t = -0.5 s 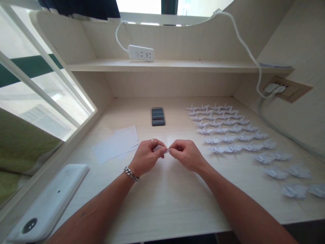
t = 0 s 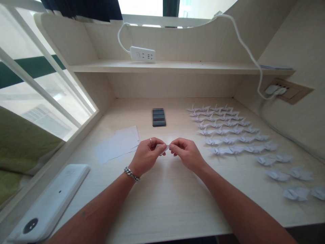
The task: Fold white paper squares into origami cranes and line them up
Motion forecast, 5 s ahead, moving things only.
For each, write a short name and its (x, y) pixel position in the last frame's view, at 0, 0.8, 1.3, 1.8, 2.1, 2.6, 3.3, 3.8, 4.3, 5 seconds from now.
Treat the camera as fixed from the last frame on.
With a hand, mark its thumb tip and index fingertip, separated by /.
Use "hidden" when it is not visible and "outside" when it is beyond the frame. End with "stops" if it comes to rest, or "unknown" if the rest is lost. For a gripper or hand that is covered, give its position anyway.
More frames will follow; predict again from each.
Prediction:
left hand: (168, 146)/(166, 148) (164, 151)/(165, 154) (166, 144)/(164, 146) (165, 146)/(164, 149) (166, 145)/(164, 148) (169, 151)/(169, 144) (169, 147)/(171, 144) (168, 146)/(169, 149) (167, 142)/(166, 146) (168, 144)/(166, 149)
right hand: (170, 146)/(170, 150) (178, 144)/(179, 147) (172, 145)/(171, 148) (175, 149)/(174, 152) (171, 147)/(170, 150) (174, 139)/(174, 142) (172, 141)/(170, 136) (167, 149)/(169, 132) (171, 140)/(169, 146) (169, 144)/(167, 147)

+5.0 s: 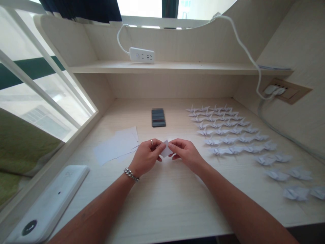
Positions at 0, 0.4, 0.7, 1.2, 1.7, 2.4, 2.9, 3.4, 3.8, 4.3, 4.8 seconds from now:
left hand: (168, 145)/(166, 150) (168, 146)/(167, 148) (168, 146)/(167, 148) (168, 144)/(168, 150) (166, 143)/(166, 148) (172, 155)/(164, 149) (166, 150)/(167, 152) (161, 146)/(163, 146) (161, 144)/(161, 143) (162, 148)/(164, 143) (163, 149)/(165, 142)
right hand: (168, 145)/(166, 148) (170, 143)/(168, 147) (169, 144)/(168, 148) (170, 144)/(169, 149) (171, 145)/(167, 141) (170, 147)/(169, 145) (171, 149)/(165, 140) (168, 151)/(169, 146) (167, 148)/(172, 146) (166, 151)/(167, 145) (165, 149)/(163, 148)

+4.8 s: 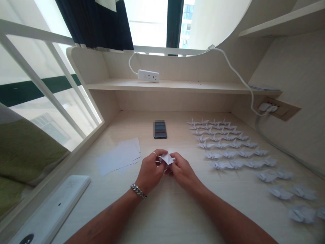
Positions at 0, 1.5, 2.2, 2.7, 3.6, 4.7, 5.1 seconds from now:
left hand: (166, 161)/(168, 154) (162, 159)/(165, 145) (166, 160)/(169, 149) (165, 158)/(166, 149) (170, 154)/(169, 153) (172, 160)/(170, 156) (173, 163)/(172, 155)
right hand: (168, 161)/(166, 160) (174, 161)/(167, 153) (175, 161)/(170, 150) (166, 160)/(167, 153) (171, 160)/(170, 156) (169, 159)/(168, 155) (172, 157)/(170, 154)

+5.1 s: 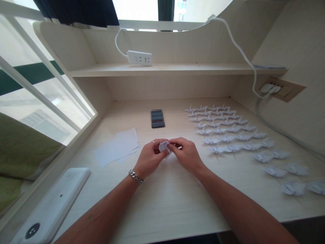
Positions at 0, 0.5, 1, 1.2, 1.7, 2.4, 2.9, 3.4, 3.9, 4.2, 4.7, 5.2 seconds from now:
partly folded white origami paper: (165, 148) (164, 147) (164, 147) (164, 147) (165, 147) (165, 151) (165, 150) (167, 155) (167, 156) (167, 156) (166, 156) (165, 151)
left hand: (171, 151)/(169, 143) (170, 149)/(168, 142) (167, 147)/(167, 140) (168, 149)/(167, 141) (168, 149)/(169, 143) (167, 151)/(167, 145) (170, 145)/(167, 149) (171, 150)/(167, 156) (169, 150)/(166, 156) (169, 150)/(165, 157) (171, 151)/(166, 157) (168, 144)/(166, 146)

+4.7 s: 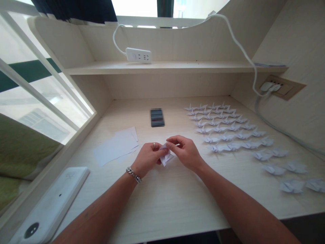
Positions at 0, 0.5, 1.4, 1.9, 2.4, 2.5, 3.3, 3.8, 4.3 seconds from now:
partly folded white origami paper: (166, 155) (164, 149) (164, 146) (163, 146) (164, 147) (164, 147) (165, 147) (163, 146) (162, 144)
left hand: (171, 150)/(165, 156) (168, 143)/(166, 145) (163, 146)/(163, 140) (165, 144)/(162, 140) (165, 146)/(164, 141) (164, 146)/(163, 141) (163, 148)/(164, 141) (162, 146)/(162, 140) (162, 145)/(161, 139)
right hand: (167, 143)/(166, 144) (165, 146)/(164, 143) (162, 148)/(161, 144) (163, 147)/(160, 142) (163, 151)/(160, 145) (163, 152)/(161, 145) (163, 157)/(162, 146) stops

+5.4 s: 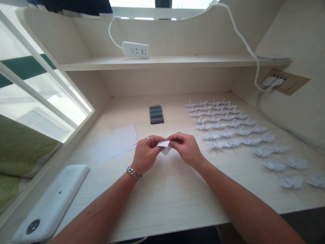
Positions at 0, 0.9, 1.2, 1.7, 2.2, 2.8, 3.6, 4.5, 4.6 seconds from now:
partly folded white origami paper: (165, 146) (167, 144) (168, 144) (169, 144) (170, 144) (167, 144) (166, 147) (168, 155) (168, 155)
left hand: (168, 144)/(166, 141) (168, 143)/(168, 139) (168, 142)/(166, 139) (170, 145)/(168, 142) (167, 141)/(169, 141) (167, 141)/(166, 141) (168, 144)/(166, 145) (170, 149)/(169, 151) (169, 149)/(169, 151)

